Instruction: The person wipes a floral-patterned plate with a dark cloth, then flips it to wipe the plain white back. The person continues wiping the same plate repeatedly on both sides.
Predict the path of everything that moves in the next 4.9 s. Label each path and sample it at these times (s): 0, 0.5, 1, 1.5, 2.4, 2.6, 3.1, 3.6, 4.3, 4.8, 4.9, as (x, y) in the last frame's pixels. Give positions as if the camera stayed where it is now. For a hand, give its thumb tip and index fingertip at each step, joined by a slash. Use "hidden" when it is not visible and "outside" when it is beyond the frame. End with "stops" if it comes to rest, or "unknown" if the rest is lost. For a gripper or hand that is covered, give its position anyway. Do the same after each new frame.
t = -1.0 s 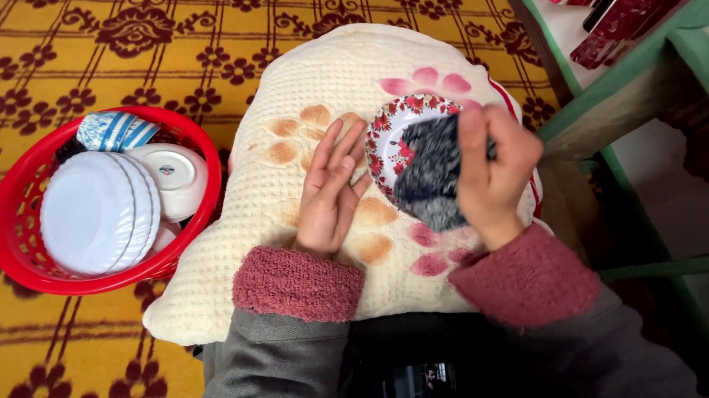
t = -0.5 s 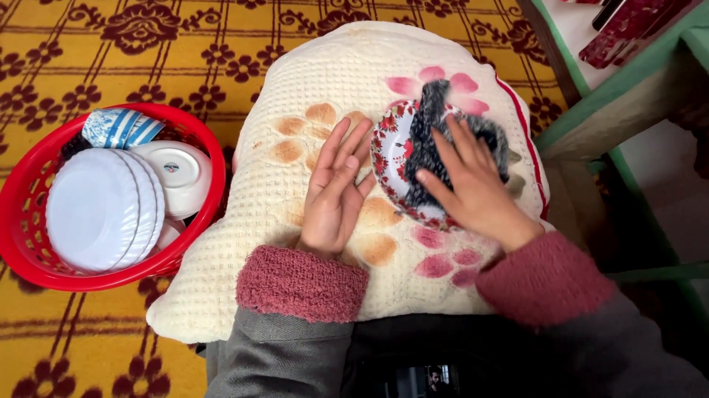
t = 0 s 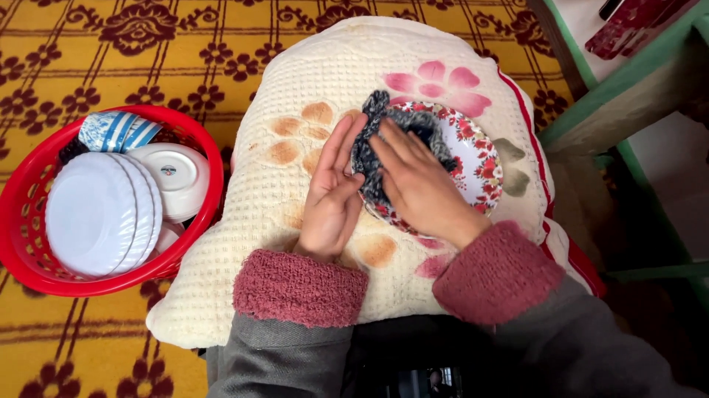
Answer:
red floral plate: (435, 169) (424, 176) (431, 178) (434, 180) (437, 193) (425, 202) (427, 200) (429, 199) (430, 198) (433, 190) (431, 191)
dark speckled cloth: (399, 149) (457, 157) (398, 184) (457, 154) (454, 155) (450, 166) (405, 211) (450, 156) (476, 218) (482, 143) (475, 142)
left hand: (364, 177)/(348, 118) (365, 182)/(350, 119) (362, 183)/(335, 118) (372, 186)/(344, 114) (365, 183)/(353, 120) (358, 174)/(353, 123) (358, 170)/(339, 128) (362, 172)/(332, 124) (365, 173)/(338, 122) (369, 174)/(346, 119) (369, 172)/(347, 119)
right hand: (382, 175)/(370, 139) (439, 171)/(442, 150) (390, 211)/(380, 197) (444, 148)/(454, 128) (440, 153)/(446, 145) (429, 168)/(430, 162) (374, 221)/(368, 209) (430, 159)/(440, 155) (475, 238)/(483, 235) (458, 137)/(452, 121) (453, 134)/(442, 108)

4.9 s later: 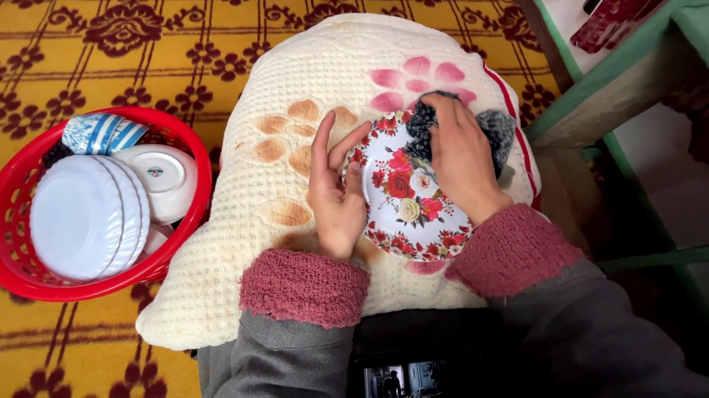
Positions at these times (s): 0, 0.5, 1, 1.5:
red floral plate: (417, 185) (420, 197) (408, 152) (398, 144)
dark speckled cloth: (460, 135) (438, 136) (466, 153) (459, 168)
left hand: (354, 167)/(329, 114) (352, 167)/(307, 119) (334, 140)/(265, 99) (332, 141)/(280, 95)
right hand: (437, 128)/(426, 102) (422, 133)/(407, 112) (461, 130)/(459, 145) (459, 147)/(452, 133)

